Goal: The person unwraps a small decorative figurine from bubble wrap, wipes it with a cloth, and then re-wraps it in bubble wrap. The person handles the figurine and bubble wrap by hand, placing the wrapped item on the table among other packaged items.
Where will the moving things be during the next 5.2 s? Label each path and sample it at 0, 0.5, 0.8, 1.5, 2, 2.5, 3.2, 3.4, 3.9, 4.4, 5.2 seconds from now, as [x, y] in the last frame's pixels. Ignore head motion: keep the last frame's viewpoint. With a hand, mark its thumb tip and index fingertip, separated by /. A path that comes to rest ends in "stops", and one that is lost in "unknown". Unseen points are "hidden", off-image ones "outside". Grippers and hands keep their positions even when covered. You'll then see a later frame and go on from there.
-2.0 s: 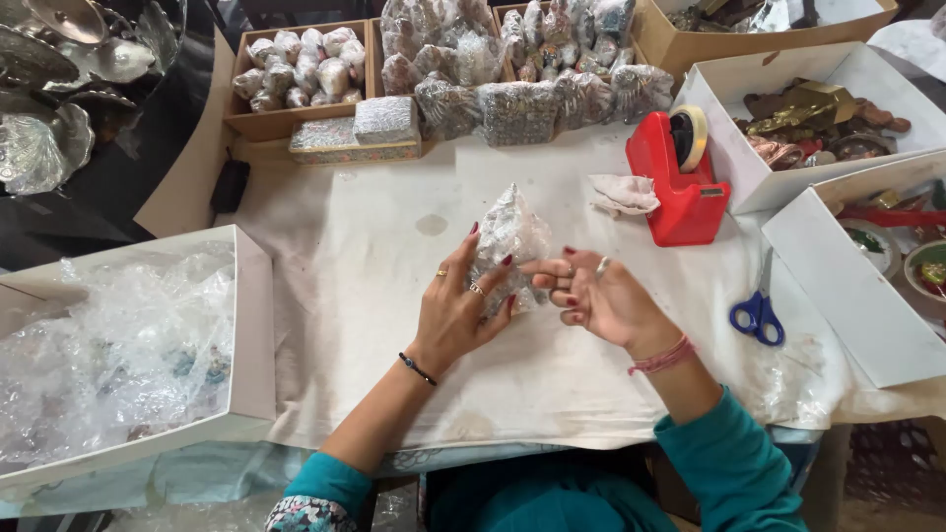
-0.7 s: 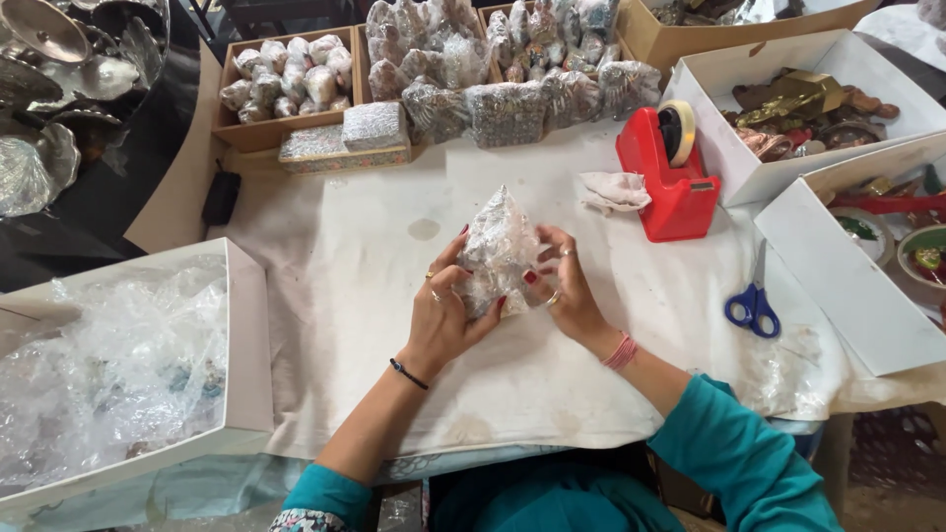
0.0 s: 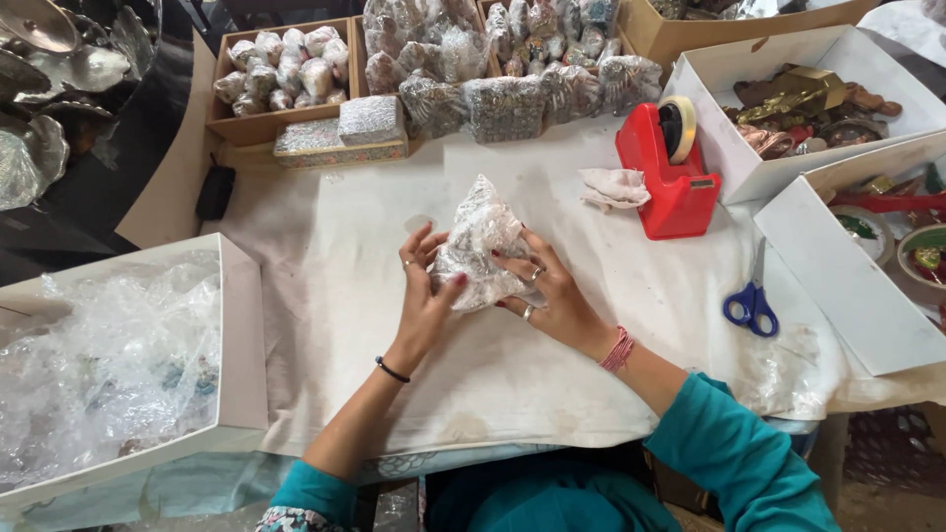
left hand: [466, 274]/[427, 225] [477, 288]/[458, 241] [487, 291]/[461, 244] [500, 303]/[467, 246] [495, 306]/[471, 243] [489, 296]/[460, 237] [481, 287]/[451, 236] [479, 284]/[451, 236] [480, 286]/[451, 234] [480, 289]/[453, 237] [484, 296]/[459, 238]
right hand: [498, 305]/[494, 257] [503, 307]/[497, 260] [506, 309]/[505, 267] [508, 310]/[517, 300] [507, 300]/[537, 259] [722, 163]/[728, 167] [741, 160]/[742, 161] [705, 209]/[697, 217] [577, 271]/[575, 271] [496, 303]/[500, 298] [495, 293]/[509, 282]

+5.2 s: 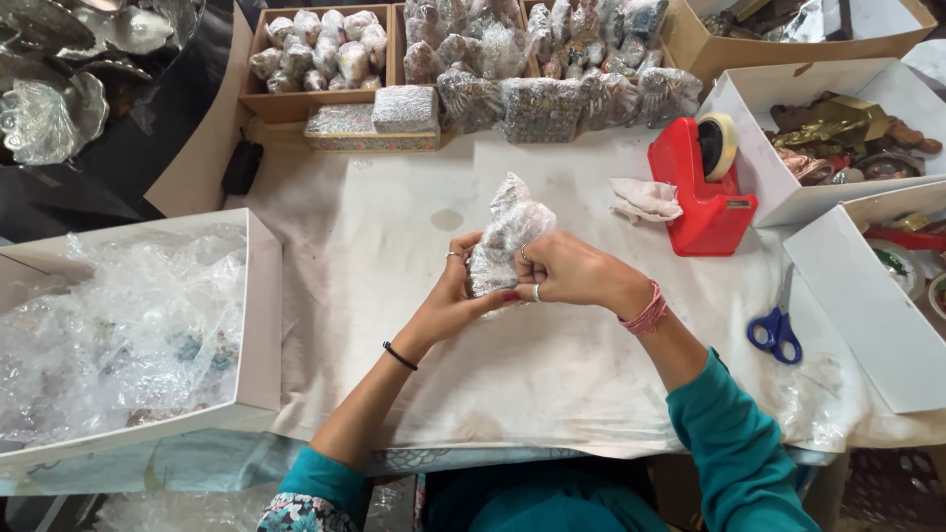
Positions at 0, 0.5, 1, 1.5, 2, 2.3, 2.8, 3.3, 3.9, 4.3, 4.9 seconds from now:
large bubble-wrapped figurine: [507, 239] [508, 242] [511, 241] [501, 232] [531, 225] [535, 236] [528, 250] stops
left hand: [509, 295]/[488, 234] [509, 288]/[484, 231] [510, 293]/[489, 232] [515, 284]/[457, 214] [520, 318]/[517, 256] [528, 306]/[480, 223] [535, 308]/[476, 219] [538, 316]/[496, 221] [535, 313]/[495, 221] [534, 314]/[487, 222] [538, 312]/[495, 217]
right hand: [521, 293]/[536, 283] [532, 286]/[532, 278] [539, 283]/[550, 246] [542, 262]/[546, 227] [533, 269]/[550, 214] [570, 259]/[553, 221] [563, 278]/[543, 227] [562, 271]/[549, 227] [560, 272]/[539, 234] [556, 273]/[537, 236] [551, 275]/[537, 235]

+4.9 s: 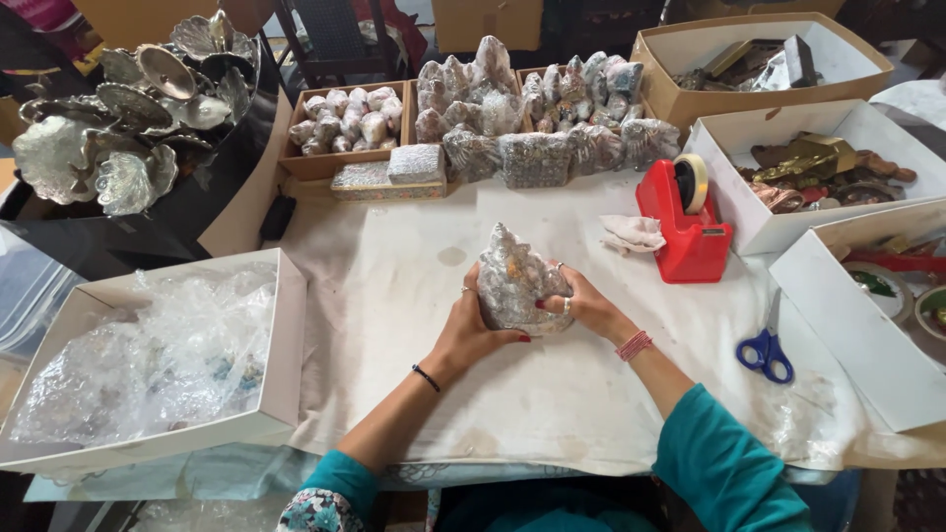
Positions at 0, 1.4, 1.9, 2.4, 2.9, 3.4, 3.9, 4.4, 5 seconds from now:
large bubble-wrapped figurine: [520, 284] [302, 216] stops
left hand: [528, 338]/[486, 252] [349, 239]/[276, 219] [341, 233]/[263, 222] [492, 229]/[448, 180] [567, 246]/[565, 210] [562, 244]/[562, 220] [557, 257]/[560, 232] [561, 249]/[563, 227] [562, 246]/[565, 225]
right hand: [542, 305]/[531, 270] [532, 307]/[536, 269] [537, 305]/[545, 265] [543, 301]/[545, 276] [634, 185]/[641, 170] [845, 163]/[874, 144] [885, 138]/[874, 143] [823, 144]/[841, 119] [765, 194]/[778, 191]

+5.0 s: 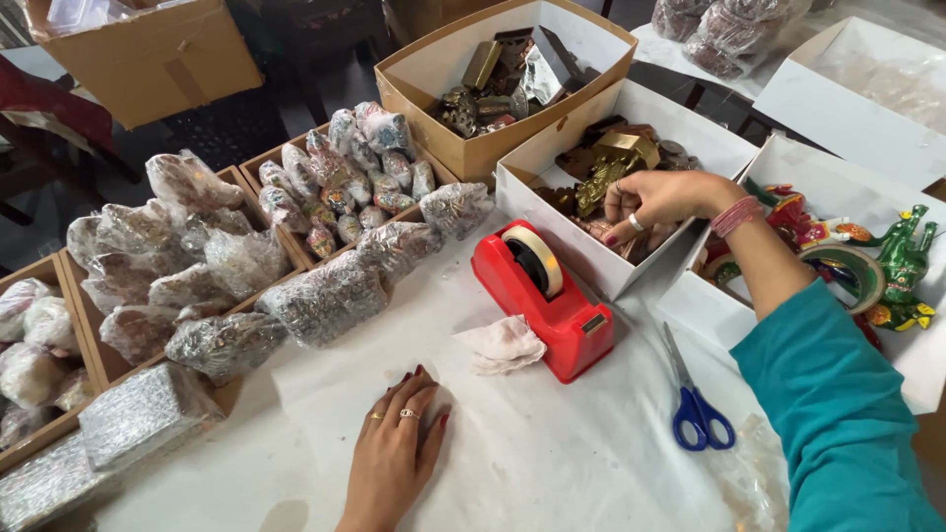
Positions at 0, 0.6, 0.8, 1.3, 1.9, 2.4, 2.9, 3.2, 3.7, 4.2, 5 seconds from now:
small copper figurine: [613, 232] [664, 178] [669, 151] [529, 291] [386, 452] [383, 468] [376, 499] [374, 485] [373, 483] [378, 485] [393, 482]
small white wiping cloth: [501, 344] [501, 344] [501, 344] [501, 344] [501, 344] [493, 340] [361, 478] [382, 468] [390, 443] [389, 435] [412, 429]
left hand: [439, 421]/[428, 389] [439, 431]/[430, 403] [438, 434]/[431, 407] [423, 461]/[407, 436] [389, 493]/[365, 457] [397, 496]/[370, 472] [397, 503]/[366, 483] [401, 506]/[371, 488] [405, 510]/[372, 488] [404, 515]/[374, 494] [397, 503]/[384, 480]
right hand: [612, 241]/[617, 226] [700, 148]/[645, 157] [710, 121]/[671, 141] [574, 284]/[500, 265] [396, 465]/[373, 451] [492, 362]/[467, 349] [389, 502]/[354, 487] [397, 491]/[381, 491] [397, 461]/[404, 437] [393, 463]/[392, 445] [418, 438]/[413, 422]

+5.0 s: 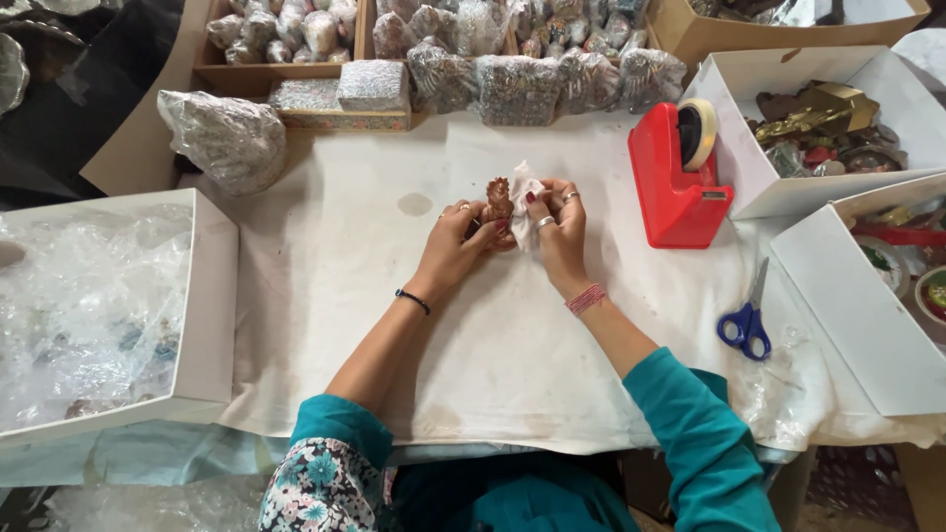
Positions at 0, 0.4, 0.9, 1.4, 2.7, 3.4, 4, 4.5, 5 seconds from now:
small white wiping cloth: [526, 198] [516, 199] [502, 201] [500, 212] [491, 179] [523, 179] [504, 183] [528, 221] [518, 208]
right hand: [532, 197]/[533, 187] [524, 204]/[529, 188] [510, 216]/[504, 193] [507, 228]/[488, 206] [518, 228]/[495, 184] [532, 203]/[529, 180] [520, 199]/[513, 182] [521, 211]/[516, 197] [522, 212]/[520, 202]

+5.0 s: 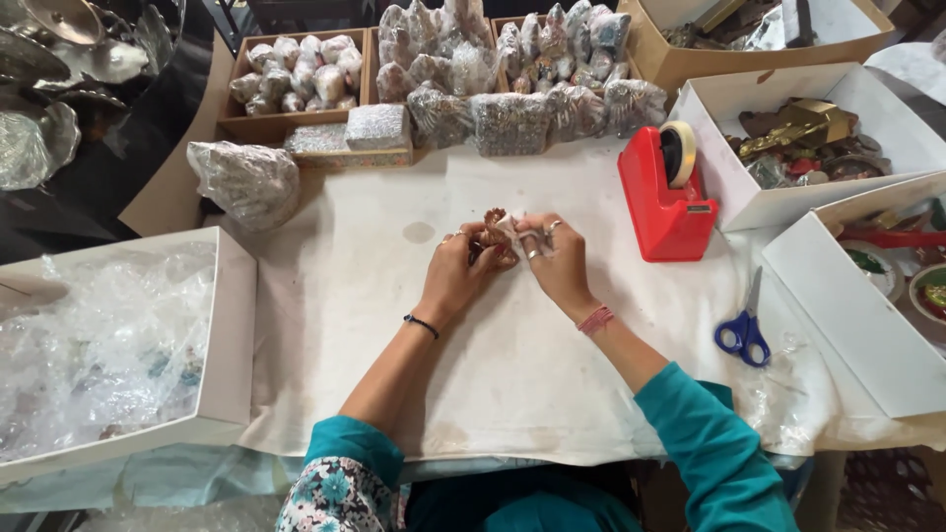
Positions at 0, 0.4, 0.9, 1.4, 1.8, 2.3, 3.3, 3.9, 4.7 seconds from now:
small white wiping cloth: [513, 231] [502, 237] [511, 241] [513, 245] [517, 246] [500, 214] [520, 223] [501, 222] [494, 206]
left hand: [494, 249]/[487, 231] [492, 252]/[485, 232] [502, 268]/[485, 231] stops
right hand: [522, 236]/[519, 227] [514, 246]/[510, 240] [520, 255]/[508, 227] [518, 248]/[519, 235] [514, 244]/[519, 225] [513, 221]/[508, 207] [520, 224]/[517, 213] [509, 241]/[500, 223] [501, 245]/[486, 228]

